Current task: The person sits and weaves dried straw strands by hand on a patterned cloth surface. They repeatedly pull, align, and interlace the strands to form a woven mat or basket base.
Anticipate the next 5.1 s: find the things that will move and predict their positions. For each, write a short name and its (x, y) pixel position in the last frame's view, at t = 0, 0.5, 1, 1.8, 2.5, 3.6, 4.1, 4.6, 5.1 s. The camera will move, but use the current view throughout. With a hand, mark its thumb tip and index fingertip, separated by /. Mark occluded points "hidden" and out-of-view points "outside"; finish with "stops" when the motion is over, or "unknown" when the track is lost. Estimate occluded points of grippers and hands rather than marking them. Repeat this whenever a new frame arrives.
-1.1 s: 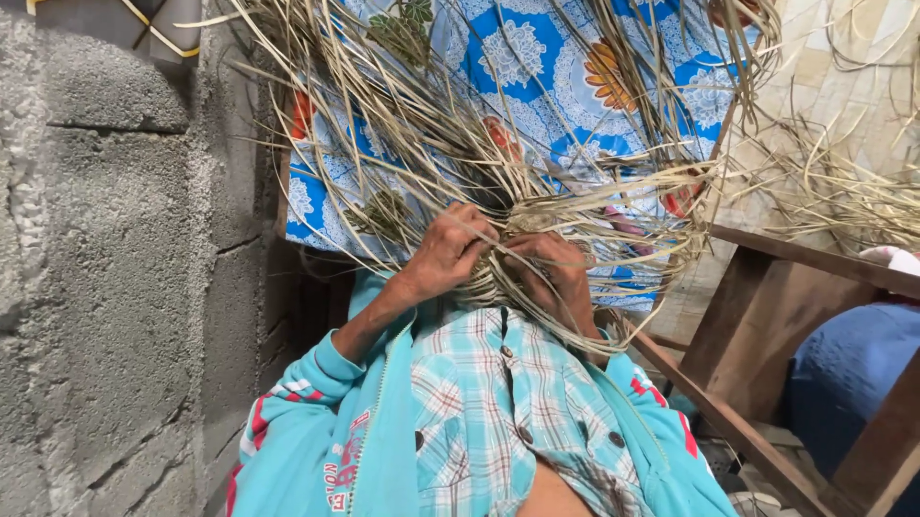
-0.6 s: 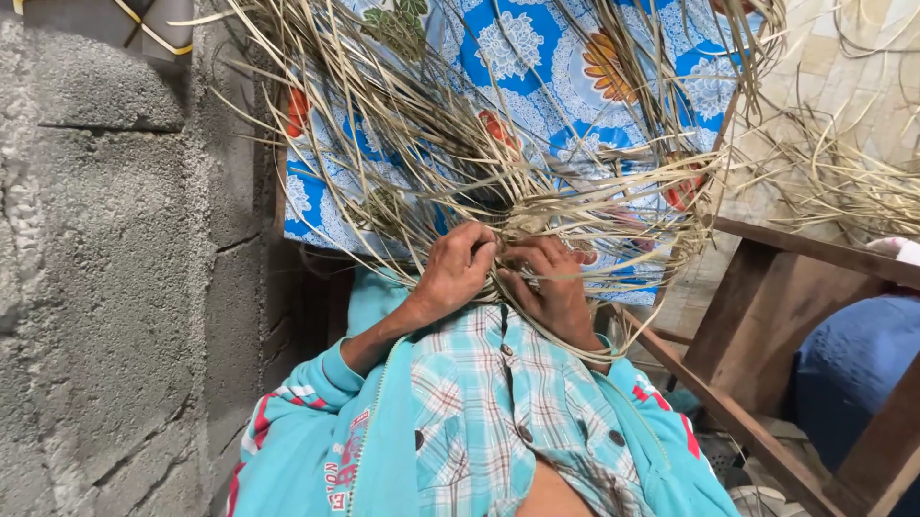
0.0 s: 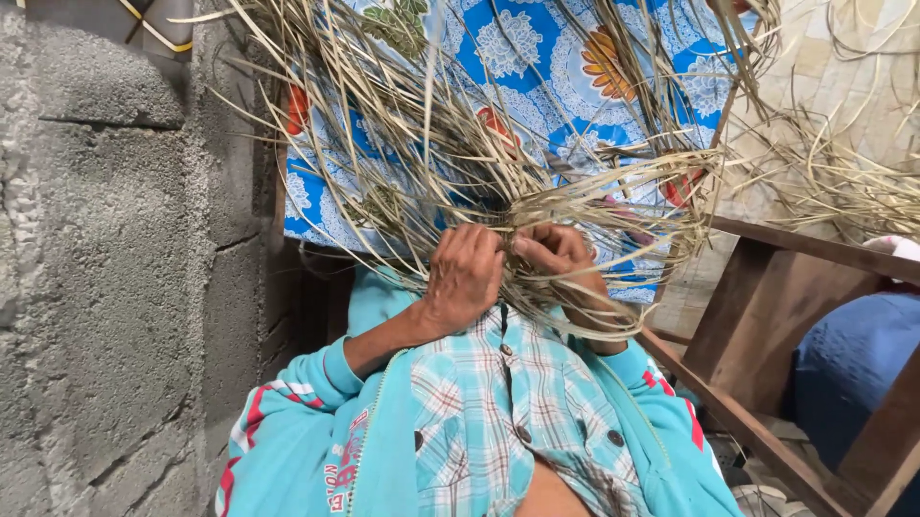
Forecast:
partly woven straw piece with long loose strands: (510, 224) (507, 220) (517, 221) (516, 215) (523, 214) stops
left hand: (501, 253)/(496, 256) (496, 237)/(504, 234) (510, 244)/(509, 244) (497, 227)/(505, 231) (515, 235)/(514, 235) (515, 230)/(516, 233) (520, 226)/(523, 232) stops
right hand: (516, 238)/(517, 251) (510, 242)/(509, 232) (523, 238)/(522, 247) (520, 238)/(519, 236) (531, 216)/(536, 221) (529, 235)/(534, 222) (526, 218)/(542, 213) (521, 241)/(531, 234) (743, 335)/(731, 344)

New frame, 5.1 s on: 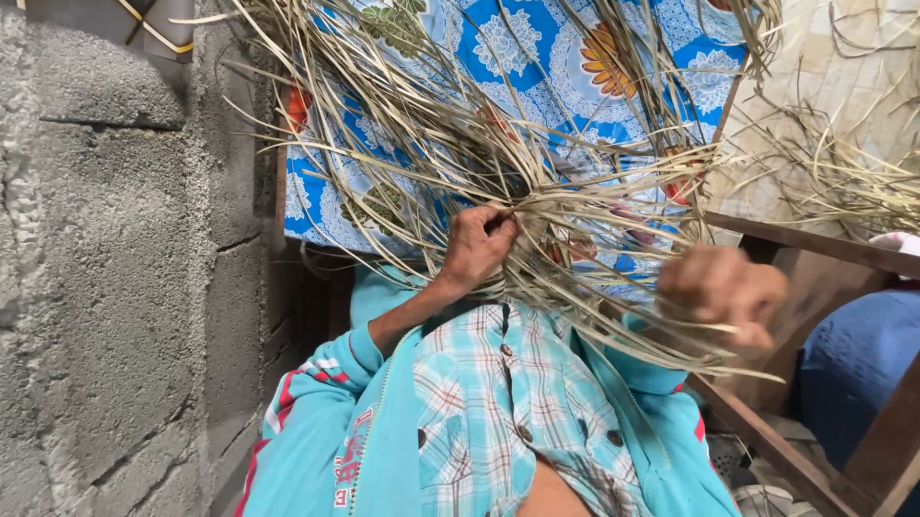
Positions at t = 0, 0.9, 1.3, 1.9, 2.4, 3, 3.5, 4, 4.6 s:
partly woven straw piece with long loose strands: (523, 213) (522, 216) (525, 216) (514, 221) (509, 222) (507, 224) (511, 222) stops
left hand: (518, 223)/(518, 229) (519, 244)/(514, 241) (526, 243)/(525, 242) (499, 237)/(496, 235) (491, 237)/(496, 240) (490, 243)/(501, 243) (506, 245)/(505, 246) (500, 247)/(501, 247) (499, 226)/(502, 229)
right hand: (735, 333)/(725, 343) (644, 305)/(626, 299) (706, 341)/(713, 294) (560, 252)/(551, 248) (507, 252)/(505, 232) (508, 258)/(506, 251) (514, 260)/(510, 254) (511, 237)/(507, 230) (517, 238)/(516, 232)

